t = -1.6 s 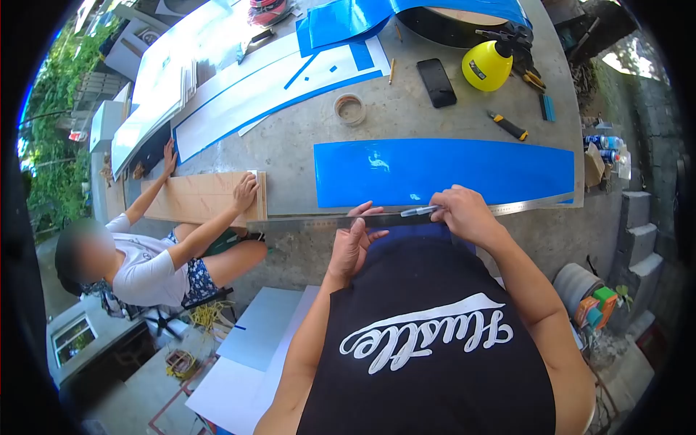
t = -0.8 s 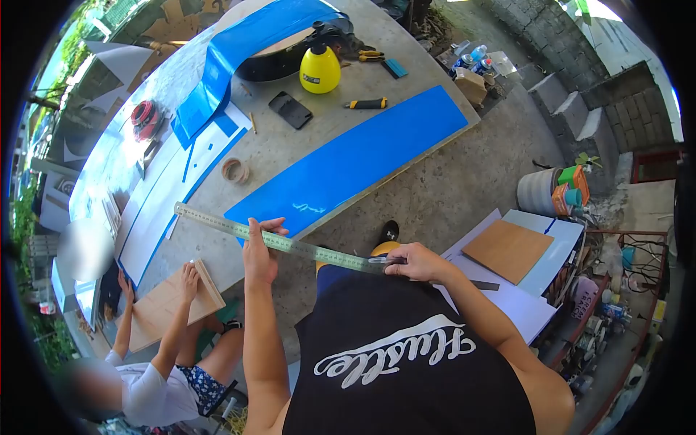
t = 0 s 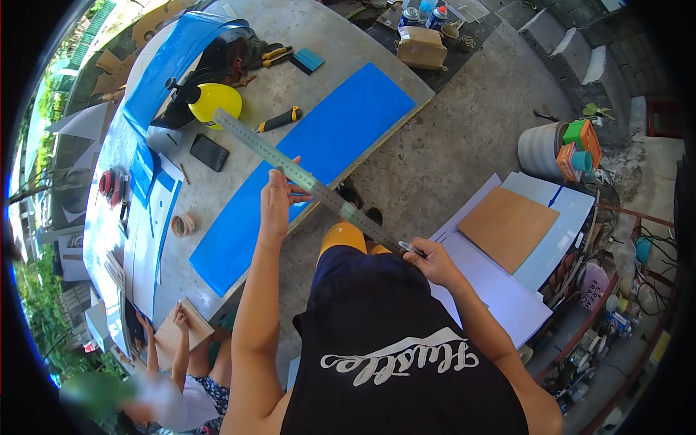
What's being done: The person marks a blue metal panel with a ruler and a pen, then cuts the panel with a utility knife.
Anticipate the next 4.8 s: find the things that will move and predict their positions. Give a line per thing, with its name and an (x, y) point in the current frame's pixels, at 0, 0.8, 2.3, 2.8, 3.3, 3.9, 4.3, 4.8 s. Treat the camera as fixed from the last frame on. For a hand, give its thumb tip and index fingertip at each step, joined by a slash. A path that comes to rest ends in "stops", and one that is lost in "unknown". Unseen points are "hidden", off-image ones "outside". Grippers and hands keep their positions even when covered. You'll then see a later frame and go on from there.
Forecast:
long steel ruler: (324, 196) (435, 105) (370, 92) (369, 93) (368, 92) (370, 100) (369, 93) (372, 104)
clear ballpoint pen: (413, 250) (462, 155) (418, 133) (412, 122) (414, 128) stops
left hand: (277, 170)/(297, 161) (374, 130)/(365, 105) (373, 95)/(353, 71) stops
right hand: (403, 256)/(408, 256) (451, 157)/(449, 163) (410, 135)/(415, 140) (401, 127)/(407, 134) (407, 132)/(408, 134) stops

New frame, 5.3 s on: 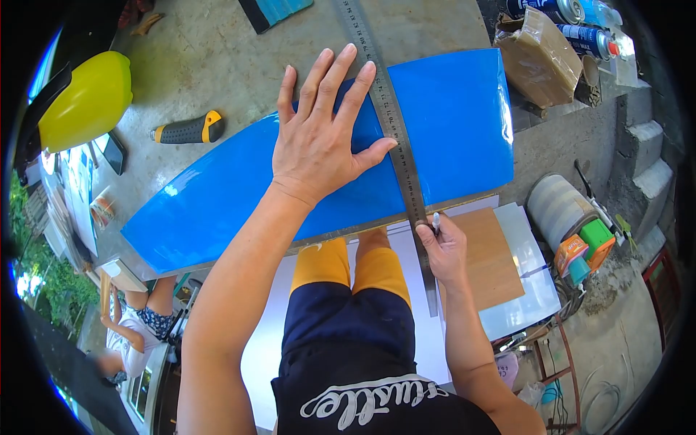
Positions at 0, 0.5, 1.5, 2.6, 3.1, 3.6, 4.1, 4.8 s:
clear ballpoint pen: (436, 225) (437, 226) (437, 226) (498, 175) (462, 137) (485, 133) (462, 132) (460, 130)
right hand: (417, 227)/(418, 226) (417, 227)/(418, 225) (417, 227)/(418, 225) (482, 151)/(467, 137) (416, 109)/(427, 101) (440, 103)/(452, 97) (410, 103)/(420, 101) (409, 102)/(421, 101)

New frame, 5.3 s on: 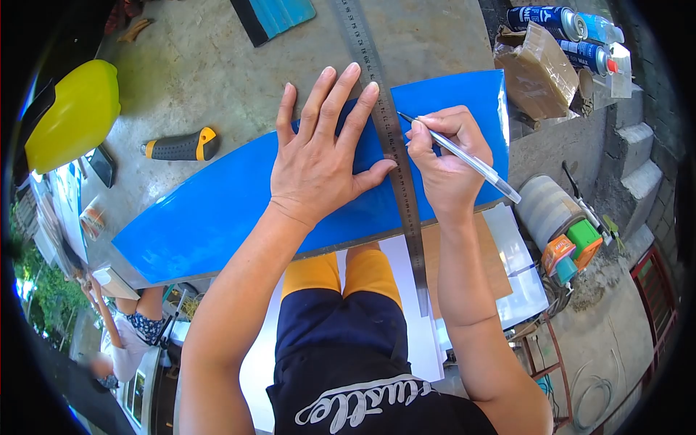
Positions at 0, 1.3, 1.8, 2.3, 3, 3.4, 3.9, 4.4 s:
clear ballpoint pen: hidden (465, 152) (468, 152) (460, 139) (459, 141) (458, 141) (457, 142) (476, 134)

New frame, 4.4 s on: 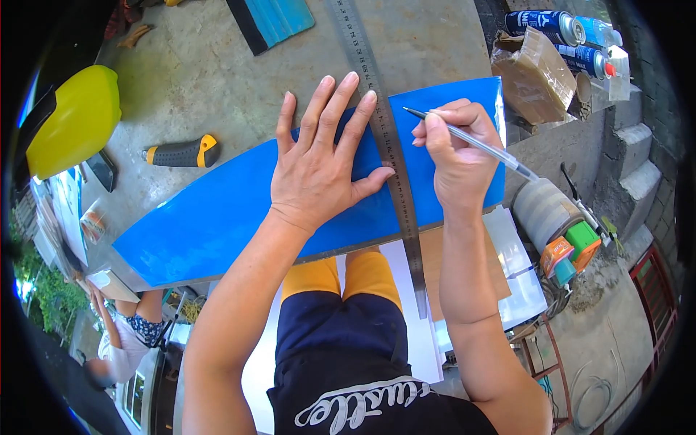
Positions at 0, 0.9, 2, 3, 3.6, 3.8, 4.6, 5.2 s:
long steel ruler: (389, 141) (397, 179) (394, 171) (389, 161) (396, 174) (389, 161) (398, 181) (394, 178)
clear ballpoint pen: (473, 142) (444, 283) (435, 275) (435, 274) (435, 273) (435, 273) (444, 265) (437, 266)
left hand: (389, 169)/(372, 96) (393, 168)/(385, 104) (395, 171)/(385, 104) unknown
right hand: (425, 120)/(438, 118) (438, 252)/(435, 248) (413, 245)/(412, 241) (413, 241)/(412, 238) (412, 242)/(411, 237) (413, 242)/(411, 237) (419, 238)/(415, 238) (421, 241)/(416, 238)

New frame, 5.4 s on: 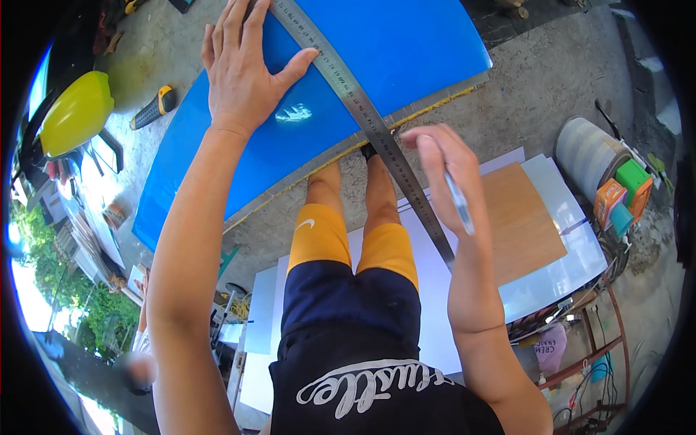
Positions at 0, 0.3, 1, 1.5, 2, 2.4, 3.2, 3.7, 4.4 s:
clear ballpoint pen: (454, 190) (457, 194) (435, 141) (436, 131) (436, 132) (437, 130) (434, 130) (444, 130) (444, 137)
right hand: (424, 139)/(412, 142) (408, 150)/(413, 144) (382, 115)/(389, 108) (382, 108)/(392, 106) (382, 108)/(392, 104) (382, 108)/(391, 104) (380, 108)/(390, 105) (394, 111)/(403, 110) (391, 115)/(399, 112)

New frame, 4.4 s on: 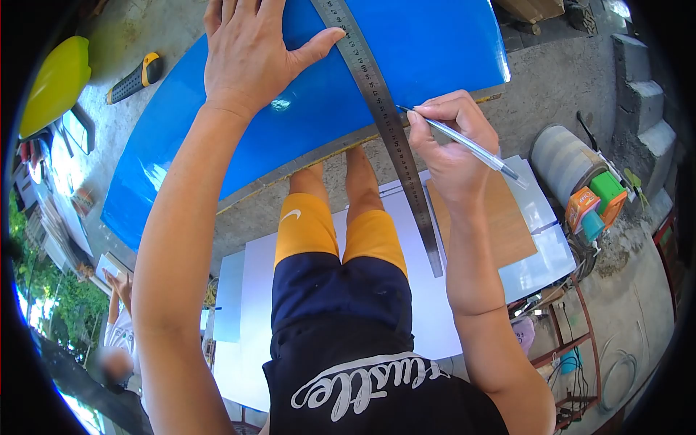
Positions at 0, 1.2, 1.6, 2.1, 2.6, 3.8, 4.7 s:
long steel ruler: (352, 45) hidden (353, 44) (353, 45) (353, 54) (146, 369) (135, 233)
clear ballpoint pen: (464, 144) (461, 143) (460, 143) (496, 195) (443, 255) (264, 401) (229, 343)
right hand: (412, 114)/(423, 112) (410, 113)/(421, 111) (410, 113)/(421, 112) (466, 161)/(463, 152) (429, 221)/(421, 216) (248, 391)/(251, 382) (214, 327)/(219, 324)

